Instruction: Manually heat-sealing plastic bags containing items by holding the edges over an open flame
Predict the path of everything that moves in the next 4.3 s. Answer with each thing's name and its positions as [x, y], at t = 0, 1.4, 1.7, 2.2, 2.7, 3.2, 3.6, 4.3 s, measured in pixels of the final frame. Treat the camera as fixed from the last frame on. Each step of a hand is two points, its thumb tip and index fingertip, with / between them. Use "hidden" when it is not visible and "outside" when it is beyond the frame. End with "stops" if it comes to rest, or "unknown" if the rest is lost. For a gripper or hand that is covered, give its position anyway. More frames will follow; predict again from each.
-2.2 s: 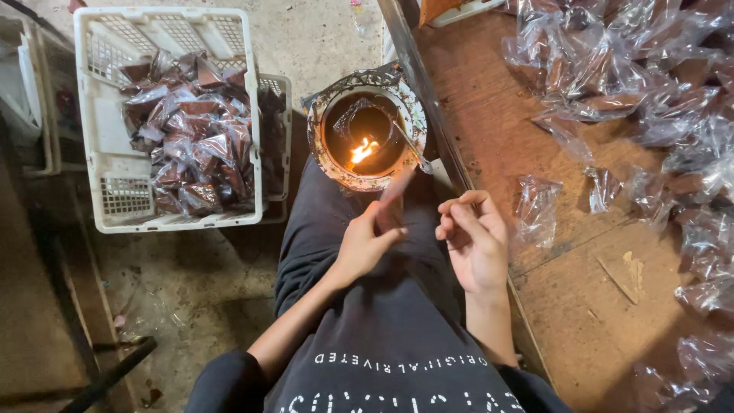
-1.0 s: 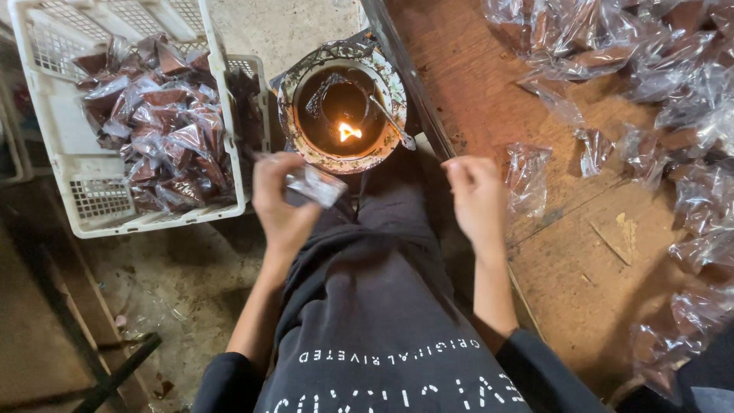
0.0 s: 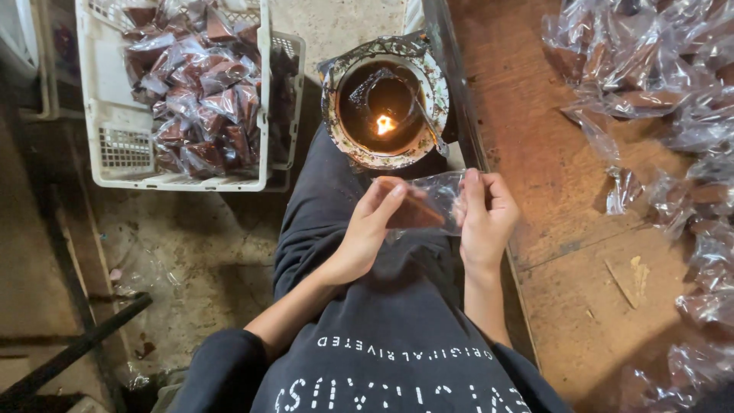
clear bag with brown wedge: [422, 203] [395, 165] [392, 173] [379, 206] hidden hidden hidden hidden
left hand: [404, 187]/[413, 182] [411, 199]/[401, 193] [405, 196]/[399, 194] [383, 214]/[389, 183] [232, 92]/[151, 55] [206, 90]/[182, 111] [202, 45]/[166, 38] [204, 132]/[174, 127]
right hand: [475, 171]/[464, 185] [479, 177]/[483, 170] [443, 179]/[445, 173] [378, 205]/[392, 224] [447, 176]/[442, 170] [514, 186]/[517, 186] [508, 189]/[515, 191] [501, 166]/[507, 168]

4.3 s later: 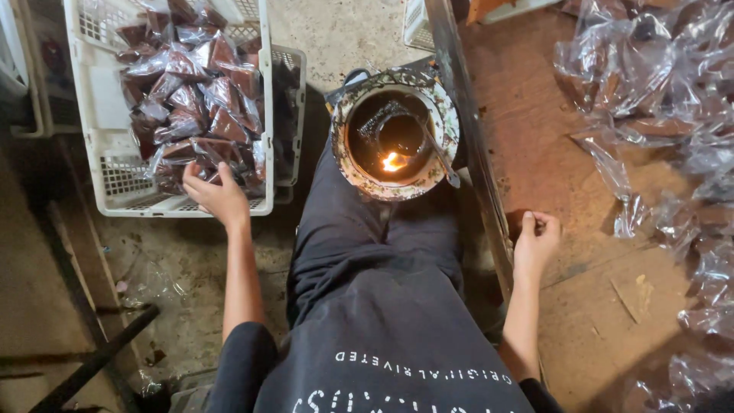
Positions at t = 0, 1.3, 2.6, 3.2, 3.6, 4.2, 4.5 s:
clear bag with brown wedge: hidden hidden [680, 163] [453, 274] [423, 280] [406, 244] [414, 217]
left hand: [224, 165]/[193, 162] [347, 217]/[326, 200] [323, 226]/[310, 215] [448, 286]/[444, 267] [397, 267]/[394, 268] [373, 215]/[368, 222] [398, 228]/[389, 230]
right hand: [527, 212]/[533, 214] [713, 57]/[712, 60] [671, 187]/[675, 184] [502, 267]/[491, 257] [500, 269]/[512, 249] [417, 244]/[411, 248] [417, 200]/[420, 208]

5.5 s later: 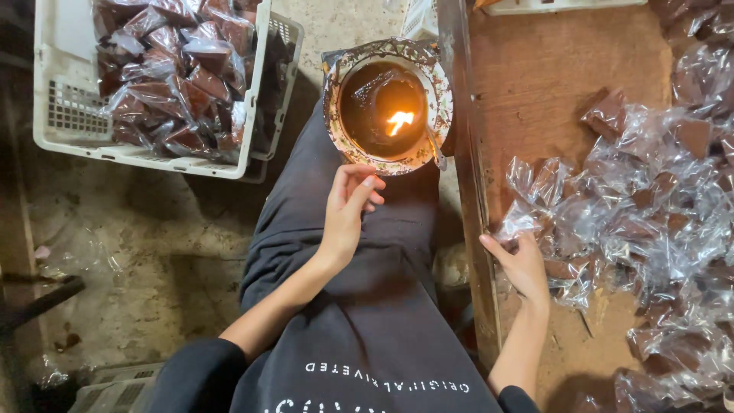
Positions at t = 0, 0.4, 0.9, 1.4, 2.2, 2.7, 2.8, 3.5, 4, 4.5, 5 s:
clear bag with brown wedge: [520, 225] [424, 200] [373, 199] [375, 185] [275, 93] hidden hidden hidden hidden hidden hidden
clear bag with brown wedge: [521, 182] [521, 182] [521, 182] [521, 182] [518, 182] [497, 175] [440, 186] [399, 186] [380, 180] [376, 180] hidden
left hand: [371, 178]/[372, 170] [407, 203]/[405, 188] [380, 182]/[366, 189] [343, 160]/[347, 173] [250, 120]/[271, 135] [373, 172]/[387, 169] [392, 176]/[405, 175] [380, 162]/[366, 168] [339, 149]/[331, 156] [367, 164]/[371, 169] [272, 141]/[287, 134]
right hand: [479, 245]/[501, 247] [432, 221]/[433, 221] [389, 206]/[392, 216] [388, 173]/[381, 184] [506, 200]/[520, 198] [494, 185]/[503, 172] [440, 196]/[440, 184] [451, 181]/[478, 153] [384, 187]/[389, 193] [373, 185]/[382, 189] [522, 204]/[548, 184]

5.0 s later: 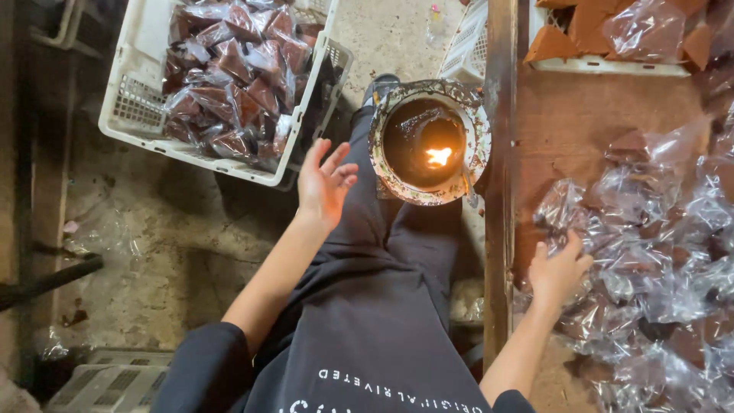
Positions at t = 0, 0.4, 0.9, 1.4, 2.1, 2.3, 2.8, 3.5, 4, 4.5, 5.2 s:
clear bag with brown wedge: hidden [549, 270] [487, 255] [439, 222] [372, 203] [400, 204] [391, 187] hidden hidden hidden hidden
clear bag with brown wedge: hidden hidden hidden hidden hidden hidden hidden [537, 228] [580, 276] [444, 258] [422, 234]
left hand: [318, 147]/[330, 143] [320, 164]/[321, 156] [436, 218]/[449, 233] [424, 211]/[421, 199] [355, 158]/[345, 171] [372, 179]/[369, 190] [380, 171]/[386, 170] [314, 160]/[319, 151] [361, 189]/[350, 171] [426, 232]/[430, 220] [424, 221]/[405, 223]
right hand: [543, 248]/[571, 232] [550, 268]/[554, 265] [513, 286]/[497, 279] [506, 211]/[514, 199] [400, 246]/[401, 244] [415, 196]/[404, 196] [410, 188]/[417, 199] [524, 234]/[539, 237] [622, 288]/[622, 280] [526, 259]/[510, 224] [419, 251]/[424, 241]

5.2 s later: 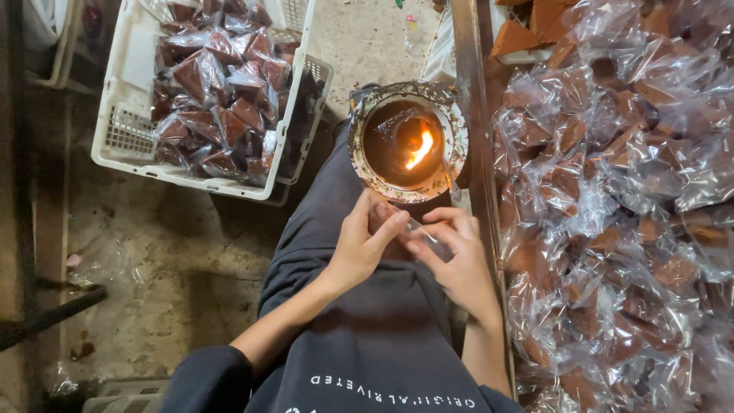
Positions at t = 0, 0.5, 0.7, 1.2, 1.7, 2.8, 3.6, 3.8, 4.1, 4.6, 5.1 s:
clear bag with brown wedge: [407, 229] [391, 214] [398, 204] [342, 172] hidden hidden hidden hidden hidden hidden hidden
clear bag with brown wedge: hidden hidden hidden hidden [547, 131] [398, 235] [364, 223] [394, 236] [401, 201] [394, 218] hidden
left hand: [407, 216]/[390, 220] [359, 186]/[358, 196] [379, 202]/[386, 214] [322, 149]/[337, 151] [304, 169]/[314, 170] [384, 212]/[380, 222] [342, 199]/[322, 183] [402, 254]/[395, 224] [409, 218]/[410, 221] [390, 232]/[394, 189] [283, 135]/[266, 126]
right hand: [407, 246]/[411, 236] [407, 202]/[402, 210] [405, 178]/[406, 190] [462, 177]/[464, 180] [527, 154]/[542, 138] [452, 190]/[444, 214] [401, 228]/[414, 238] [409, 220]/[424, 204] [473, 208]/[478, 202] [398, 224]/[405, 236] [556, 180]/[570, 186]

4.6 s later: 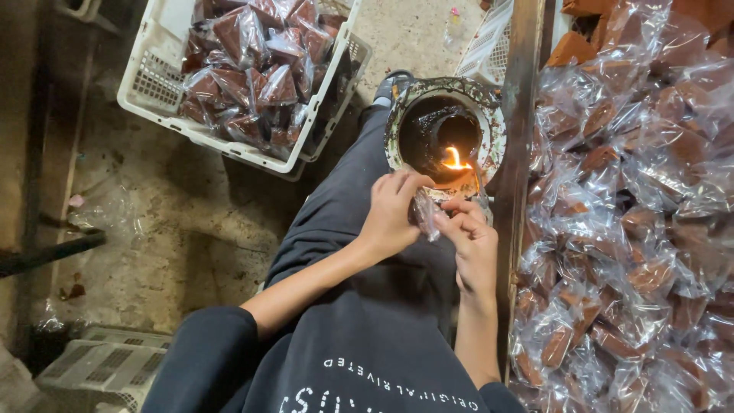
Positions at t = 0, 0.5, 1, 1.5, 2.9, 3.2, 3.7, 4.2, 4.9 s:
clear bag with brown wedge: hidden hidden hidden hidden [308, 41] [426, 168] [507, 264] [449, 251] [446, 226]
left hand: [419, 225]/[435, 183] [331, 106]/[311, 94] [285, 50]/[268, 26] [268, 11]/outside [295, 69]/[293, 63] [396, 200]/[386, 214] [482, 265]/[471, 227] [438, 223]/[429, 228] [460, 250]/[452, 244]
right hand: [433, 219]/[436, 232] [592, 205]/[604, 213] [583, 200]/[592, 207] [579, 200]/[589, 202] [538, 163]/[536, 155] [462, 190]/[463, 162] [508, 254]/[541, 257] [475, 270]/[467, 290] [537, 268]/[533, 263]

